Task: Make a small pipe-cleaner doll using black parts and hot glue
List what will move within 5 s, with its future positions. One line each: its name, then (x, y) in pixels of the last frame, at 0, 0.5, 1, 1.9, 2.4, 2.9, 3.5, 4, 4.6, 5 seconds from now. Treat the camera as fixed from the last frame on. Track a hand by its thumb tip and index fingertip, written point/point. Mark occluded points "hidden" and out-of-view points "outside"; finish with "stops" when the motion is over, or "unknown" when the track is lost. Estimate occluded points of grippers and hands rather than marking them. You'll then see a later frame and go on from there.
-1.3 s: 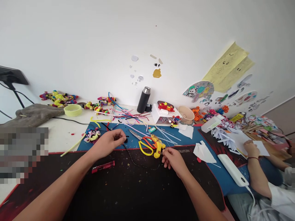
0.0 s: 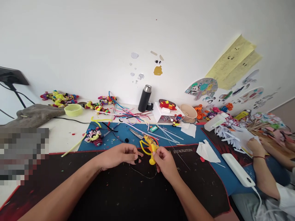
yellow hot glue gun: (153, 148) (146, 143) (145, 137) (140, 121) (141, 126) (139, 129) stops
small black pipe-cleaner piece: (139, 157) (139, 154) (137, 151) (116, 127) (117, 127) (116, 127) (117, 128) stops
left hand: (142, 157)/(137, 159) (141, 156)/(138, 158) (138, 152)/(134, 155) (118, 124)/(115, 128) (119, 125)/(115, 128) (118, 124)/(115, 127) (120, 125)/(116, 128) stops
right hand: (152, 152)/(158, 158) (144, 149)/(152, 155) (141, 145)/(140, 143) (136, 127)/(133, 126) (136, 132)/(132, 132) (135, 132)/(131, 138) (134, 133)/(131, 142) (133, 134)/(132, 141) (133, 134)/(133, 144) (133, 134)/(134, 143)

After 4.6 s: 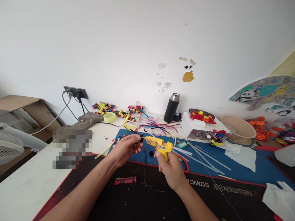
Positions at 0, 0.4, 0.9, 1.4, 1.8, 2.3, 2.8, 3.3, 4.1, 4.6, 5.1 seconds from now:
yellow hot glue gun: (162, 146) (162, 146) (163, 146) (164, 145) (167, 142) (165, 143) (162, 144) (161, 147) stops
small black pipe-cleaner piece: (141, 139) (141, 140) (142, 140) (142, 140) (146, 147) (149, 150) (150, 152) stops
left hand: (143, 137)/(139, 139) (144, 137)/(140, 139) (143, 136)/(139, 139) (144, 137)/(140, 140) (149, 144)/(145, 148) (152, 147)/(148, 151) (152, 148)/(149, 152) stops
right hand: (156, 150)/(156, 161) (156, 150)/(157, 160) (156, 150)/(156, 160) (158, 149)/(155, 155) (159, 145)/(157, 149) (155, 149)/(153, 148) (151, 153)/(151, 149) (149, 155)/(153, 156) (151, 154)/(152, 154) stops

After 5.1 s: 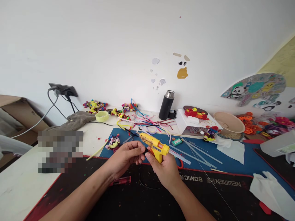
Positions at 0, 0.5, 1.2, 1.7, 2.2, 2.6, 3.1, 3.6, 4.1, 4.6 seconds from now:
yellow hot glue gun: (156, 146) (159, 144) (162, 139) (160, 145) (141, 174) (131, 177) (132, 180) stops
small black pipe-cleaner piece: (146, 151) (140, 143) (114, 123) (119, 125) (121, 127) (129, 132) (134, 137) (141, 144) stops
left hand: (147, 147)/(144, 152) (141, 140)/(138, 143) (115, 122)/(113, 125) (120, 124)/(117, 128) (122, 125)/(121, 129) (131, 130)/(128, 135) (136, 135)/(133, 140) (143, 141)/(139, 146) (143, 141)/(141, 146) (144, 142)/(142, 148)
right hand: (146, 152)/(146, 153) (150, 149)/(148, 149) (155, 143)/(151, 143) (156, 150)/(151, 155) (144, 182)/(139, 168) (133, 187)/(134, 175) (139, 140)/(139, 136) (141, 146)/(141, 139) (143, 145)/(142, 142) (144, 145)/(142, 143)

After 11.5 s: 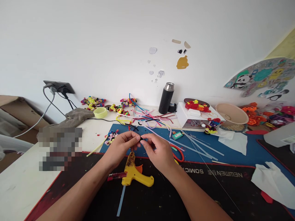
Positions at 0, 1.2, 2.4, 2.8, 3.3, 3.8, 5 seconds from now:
small black pipe-cleaner piece: (141, 139) (137, 135) (140, 137) stops
left hand: (142, 136)/(141, 141) (138, 132)/(135, 138) (142, 135)/(139, 140) (140, 137)/(141, 135) (139, 138)/(143, 136) (144, 136)/(141, 141) (144, 138)/(142, 141)
right hand: (142, 141)/(141, 138) (142, 141)/(142, 142) (150, 133)/(154, 146) (145, 135)/(143, 142) stops

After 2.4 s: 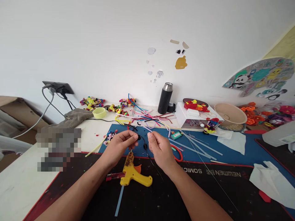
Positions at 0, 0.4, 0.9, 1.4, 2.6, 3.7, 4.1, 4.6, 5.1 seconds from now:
left hand: (140, 135)/(138, 140) (138, 137)/(140, 135) (138, 138)/(142, 136) (142, 136)/(139, 141) stops
right hand: (148, 133)/(153, 146) (143, 135)/(142, 142) (141, 137)/(143, 142) (141, 137)/(143, 142) (141, 137)/(143, 142) (144, 134)/(147, 138) (145, 133)/(148, 140) (147, 131)/(150, 141) (143, 134)/(146, 141)

